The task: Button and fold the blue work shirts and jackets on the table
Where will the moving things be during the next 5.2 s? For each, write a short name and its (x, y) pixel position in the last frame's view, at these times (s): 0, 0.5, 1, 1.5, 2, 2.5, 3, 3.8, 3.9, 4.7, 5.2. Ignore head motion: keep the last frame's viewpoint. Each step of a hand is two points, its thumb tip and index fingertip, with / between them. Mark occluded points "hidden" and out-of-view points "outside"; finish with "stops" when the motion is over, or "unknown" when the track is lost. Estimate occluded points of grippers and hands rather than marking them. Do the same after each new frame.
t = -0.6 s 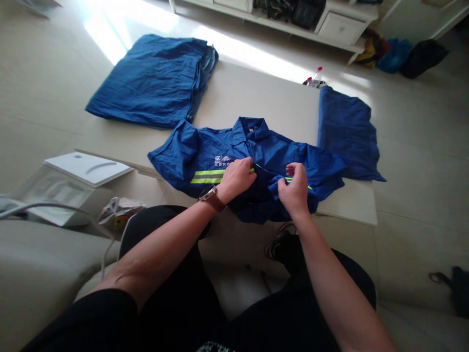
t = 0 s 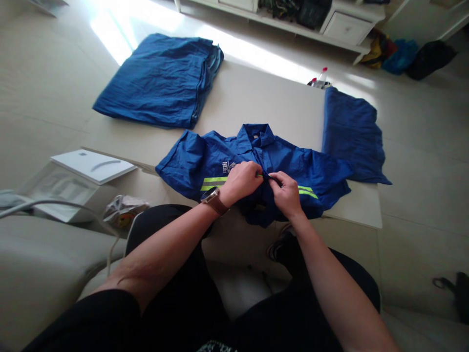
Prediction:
blue work shirt with yellow stripes: (262, 167) (263, 168) (263, 168) (265, 170) (263, 175) (264, 176) (265, 181) (270, 187) (269, 187) (257, 191) (264, 212)
left hand: (258, 177)/(261, 177) (259, 181)/(262, 185) (258, 178)/(264, 177) (261, 184)/(270, 183) (262, 176)/(251, 173) (254, 168)/(256, 165) (260, 173)/(263, 172) (264, 183)/(271, 184) (263, 188)/(269, 186) (217, 176)/(211, 172) (229, 198)/(230, 196)
right hand: (269, 178)/(265, 180) (267, 177)/(266, 178) (267, 177)/(267, 178) (278, 173)/(273, 173) (278, 182)/(280, 181) (272, 177)/(282, 173) (270, 175)/(267, 175) (278, 172)/(277, 173) (275, 172)/(275, 174) (285, 183)/(293, 164) (298, 200)/(299, 197)

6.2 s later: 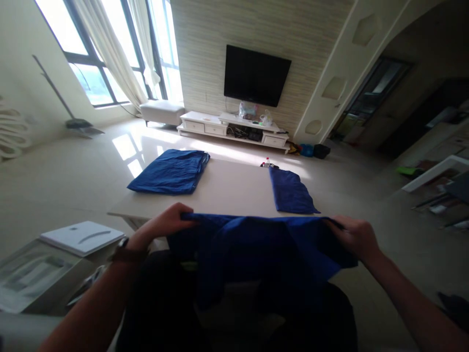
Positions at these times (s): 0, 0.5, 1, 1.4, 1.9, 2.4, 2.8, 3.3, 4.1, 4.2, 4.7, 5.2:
blue work shirt with yellow stripes: (258, 249) (239, 190) (234, 204) (235, 204) (233, 203) (232, 200) (234, 200) (236, 200) (236, 194) stops
left hand: (198, 219)/(193, 217) (220, 185)/(211, 176) unknown
right hand: (324, 217)/(325, 217) (269, 179)/(270, 177) (266, 242)/(266, 241) (269, 239)/(268, 228) (262, 226)/(262, 218) (260, 220)/(260, 215) (244, 239)/(239, 235) (249, 223)/(247, 224) (237, 219)/(237, 220) stops

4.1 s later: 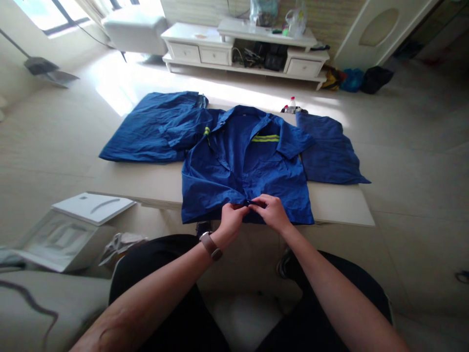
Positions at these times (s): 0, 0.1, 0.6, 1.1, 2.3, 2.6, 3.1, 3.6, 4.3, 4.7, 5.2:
left hand: (253, 208)/(248, 207) (254, 208)/(249, 207) (257, 207)/(253, 206) (251, 210)/(251, 209) (251, 212)/(251, 210) (252, 211)/(253, 209) (252, 209)/(251, 208) (271, 259)/(262, 259) (238, 217)/(241, 214) (241, 221)/(242, 216) (251, 207)/(251, 211)

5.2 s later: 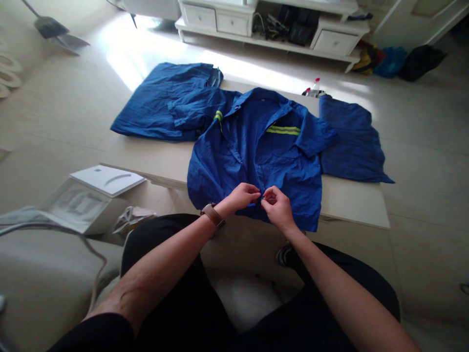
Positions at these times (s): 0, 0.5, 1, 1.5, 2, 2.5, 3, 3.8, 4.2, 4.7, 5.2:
left hand: (261, 195)/(261, 198) (257, 198)/(258, 203) (259, 203)/(260, 209) (243, 197)/(244, 194) (254, 192)/(258, 192) (255, 194)/(261, 194) (255, 194)/(262, 194) (263, 189)/(261, 191) (263, 189)/(261, 190) (261, 198)/(262, 195) (256, 215)/(256, 216)
right hand: (263, 201)/(264, 199) (262, 197)/(262, 201) (266, 193)/(263, 196) (263, 197)/(263, 197) (263, 195)/(262, 194) (262, 195)/(260, 195) (262, 194)/(260, 195) (264, 192)/(262, 192) (266, 188)/(265, 192) (265, 189)/(267, 192) (264, 195)/(262, 191)

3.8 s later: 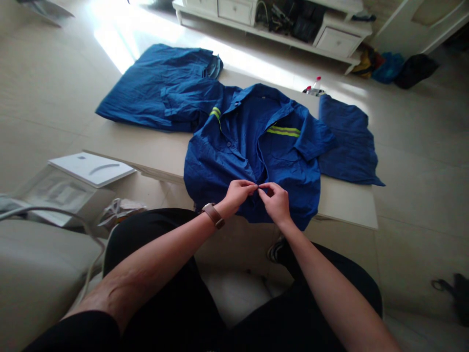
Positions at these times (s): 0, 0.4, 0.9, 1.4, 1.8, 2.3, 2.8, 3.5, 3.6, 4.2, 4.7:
left hand: (259, 186)/(257, 188) (259, 186)/(257, 187) (256, 195)/(258, 192) (251, 212)/(250, 214) (247, 186)/(245, 179) (251, 186)/(251, 184) (251, 187)/(254, 186) (252, 188)/(258, 187) (251, 188)/(257, 186) (258, 190)/(255, 181) (255, 190)/(255, 182)

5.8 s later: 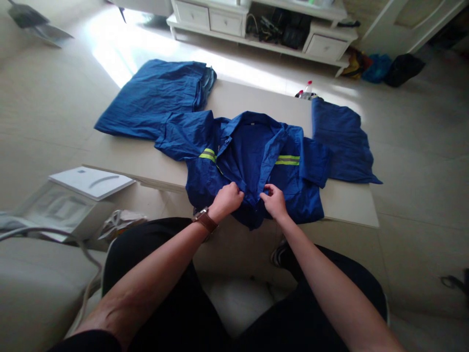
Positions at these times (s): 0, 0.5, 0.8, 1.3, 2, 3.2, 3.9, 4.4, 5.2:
left hand: (240, 194)/(240, 196) (242, 187)/(241, 186) (238, 182)/(240, 182) (249, 189)/(252, 189) (258, 193)/(256, 191) (254, 192)/(254, 196) (252, 195)/(259, 193) (247, 200)/(249, 202) (246, 180)/(242, 180)

